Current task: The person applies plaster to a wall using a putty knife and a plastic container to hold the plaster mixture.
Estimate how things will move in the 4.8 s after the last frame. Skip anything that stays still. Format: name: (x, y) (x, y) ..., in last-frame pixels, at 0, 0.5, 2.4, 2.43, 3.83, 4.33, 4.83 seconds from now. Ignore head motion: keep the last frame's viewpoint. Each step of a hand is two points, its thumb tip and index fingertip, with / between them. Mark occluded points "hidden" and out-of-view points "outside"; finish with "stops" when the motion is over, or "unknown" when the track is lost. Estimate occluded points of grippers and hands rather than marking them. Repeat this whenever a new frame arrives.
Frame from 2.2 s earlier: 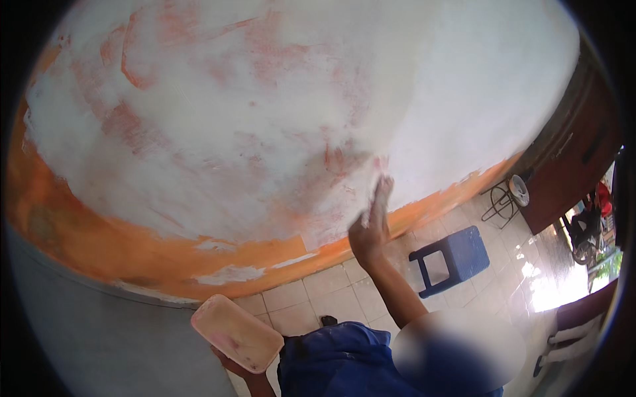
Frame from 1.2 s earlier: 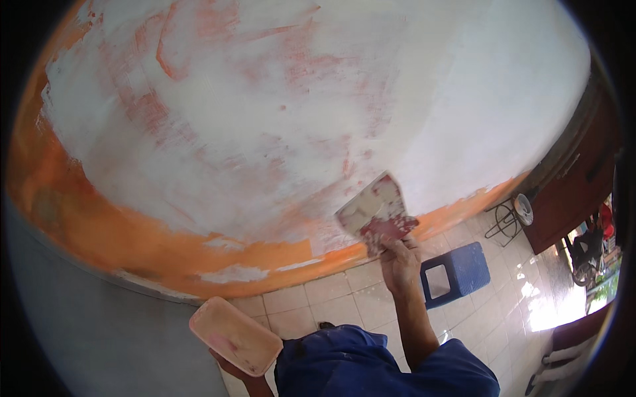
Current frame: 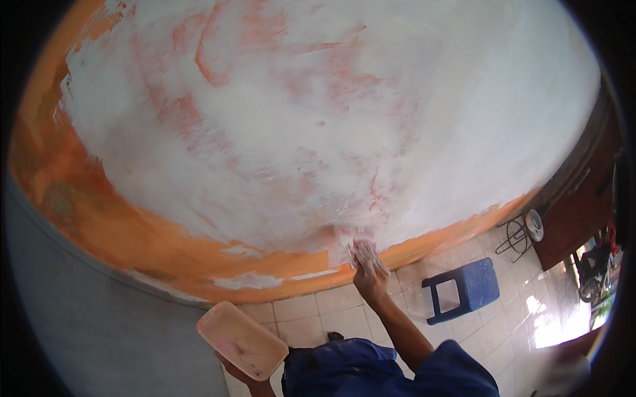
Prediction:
red plaster-stained putty knife: (355, 244) (377, 195) (395, 142) (385, 161) (374, 223) (391, 169) (390, 153)
left hand: (224, 355)/(219, 338) (227, 348)/(223, 333) (229, 344)/(226, 326) (231, 344)/(227, 327) (237, 345)/(222, 331) (235, 346)/(219, 332) (249, 343)/(218, 339)
right hand: (363, 256)/(358, 248) (382, 219)/(373, 209) (389, 181)/(388, 152) (389, 202)/(384, 179) (383, 245)/(376, 230) (391, 202)/(384, 188) (394, 191)/(392, 179)

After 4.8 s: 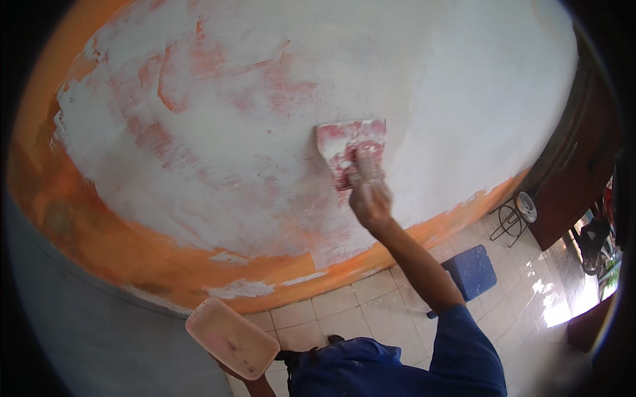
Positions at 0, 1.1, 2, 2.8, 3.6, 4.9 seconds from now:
pink rectangular plastic container: (233, 338) hidden hidden hidden (235, 364) (237, 369)
red plaster-stained putty knife: (351, 149) (317, 276) (314, 282) (312, 268) (321, 290) (321, 289)
right hand: (360, 185)/(355, 173) (313, 279)/(312, 276) (317, 290)/(313, 285) (308, 268)/(305, 263) (319, 295)/(318, 290) (320, 296)/(317, 290)

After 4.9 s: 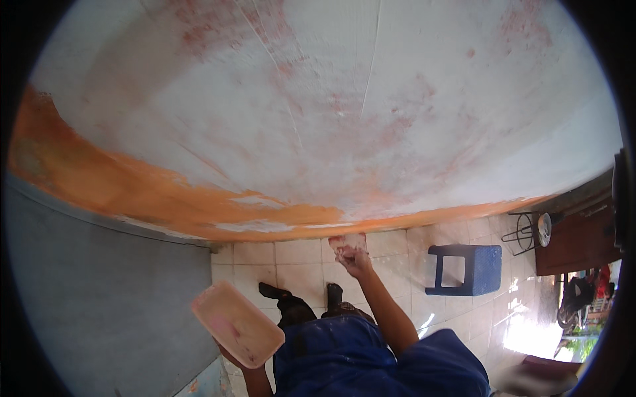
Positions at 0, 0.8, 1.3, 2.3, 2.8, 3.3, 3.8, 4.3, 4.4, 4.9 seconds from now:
red plaster-stained putty knife: (348, 245) (346, 254) (347, 227) (343, 248) (345, 215) (349, 259) (351, 215) (355, 256) (354, 239) (365, 235)
left hand: (214, 335)/(228, 314) (215, 333)/(230, 310) (216, 334)/(224, 316) (213, 335)/(226, 313) (213, 340)/(222, 318) (233, 337)/(225, 321) (237, 337)/(222, 324) (236, 339)/(226, 322) (232, 338)/(224, 321) (230, 340)/(221, 323)
right hand: (345, 253)/(342, 244) (344, 260)/(341, 254) (347, 248)/(343, 240) (344, 250)/(341, 244) (342, 214)/(340, 212) (351, 261)/(348, 258) (348, 213)/(342, 210) (353, 256)/(349, 254) (350, 240)/(347, 238) (362, 255)/(358, 241)

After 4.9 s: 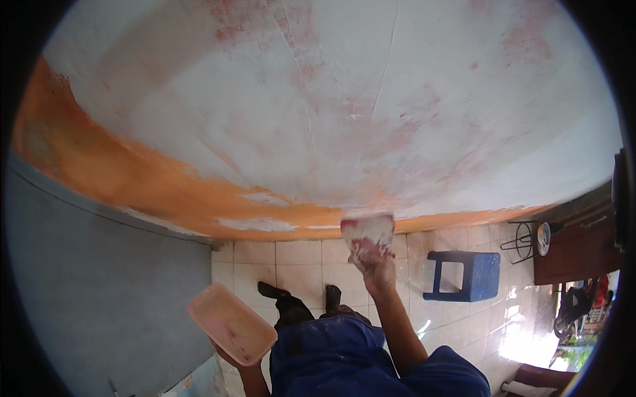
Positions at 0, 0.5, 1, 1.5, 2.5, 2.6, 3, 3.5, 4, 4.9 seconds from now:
pink rectangular plastic container: (233, 325) (228, 328) (231, 324) (233, 321) (229, 323) (229, 326) (226, 327) (228, 323) (218, 327) (218, 316)
red plaster-stained putty knife: (368, 236) (361, 215) (355, 251) (372, 212) (361, 239) (350, 251) (337, 215) (326, 251) (321, 220) (326, 246)
left hand: (230, 337)/(221, 320) (212, 340)/(214, 320) (222, 339)/(217, 319) (234, 333)/(223, 317) (235, 335)/(218, 321) (232, 337)/(219, 322) (208, 340)/(214, 321) (233, 336)/(215, 321) (217, 339)/(208, 324) (200, 329)/(205, 311)
right hand: (365, 255)/(361, 242) (357, 214)/(355, 209) (354, 254)/(350, 247) (381, 227)/(373, 215) (357, 254)/(354, 243) (348, 257)/(345, 249) (336, 214)/(332, 211) (327, 265)/(323, 255) (315, 215)/(316, 212) (323, 262)/(322, 249)

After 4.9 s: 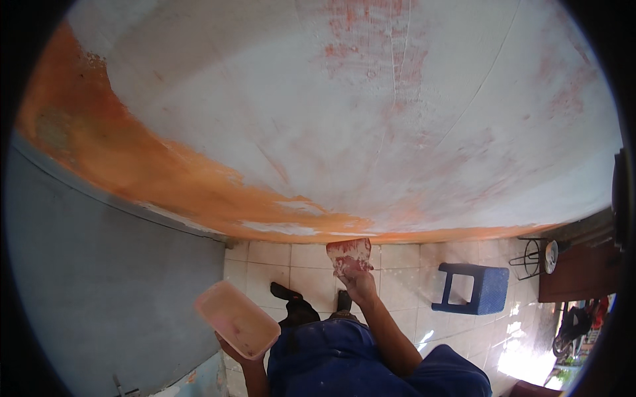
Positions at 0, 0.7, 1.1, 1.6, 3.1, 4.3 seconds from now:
pink rectangular plastic container: (237, 320) (230, 319) (222, 314) (224, 315) (223, 307) (261, 300)
red plaster-stained putty knife: (350, 255) (334, 226) (332, 219) (327, 265) (347, 245) (341, 274)
left hand: (219, 332)/(224, 314) (210, 328)/(222, 309) (207, 325)/(213, 306) (218, 326)/(217, 310) (206, 317)/(210, 301) (222, 309)/(237, 288)
right hand: (346, 270)/(345, 258) (329, 221)/(329, 219) (325, 217)/(322, 216) (328, 278)/(324, 272) (343, 261)/(343, 243) (354, 293)/(348, 289)

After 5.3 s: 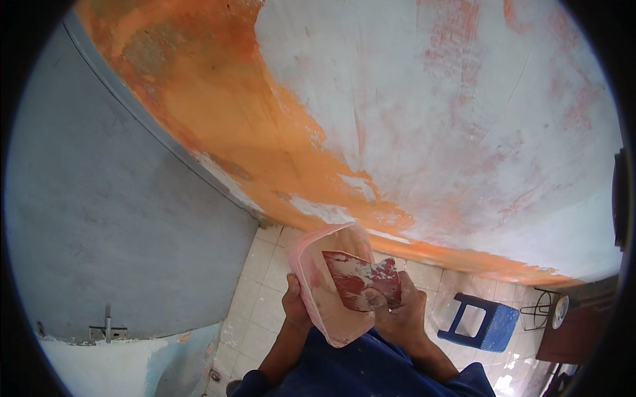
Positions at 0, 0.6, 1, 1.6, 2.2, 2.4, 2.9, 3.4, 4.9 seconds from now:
pink rectangular plastic container: (332, 284) (335, 286) (328, 287) (328, 281) (283, 261) (272, 254) (275, 252) (272, 255) (262, 252)
red plaster-stained putty knife: (362, 281) (352, 279) (348, 267) (415, 267) (394, 251) (394, 246) (403, 242) (406, 250) (392, 231)
left hand: (282, 275)/(313, 257) (292, 281)/(320, 262) (283, 283)/(314, 262) (281, 275)/(306, 254) (247, 261)/(264, 243) (238, 254)/(253, 235) (245, 254)/(258, 235) (244, 255)/(257, 240) (236, 249)/(249, 232)
right hand: (369, 291)/(383, 284) (359, 291)/(370, 285) (351, 280)/(364, 274) (421, 281)/(422, 271) (389, 251)/(389, 247) (390, 243)/(390, 239) (396, 232)/(402, 226) (407, 248)/(408, 241) (386, 225)/(388, 223)

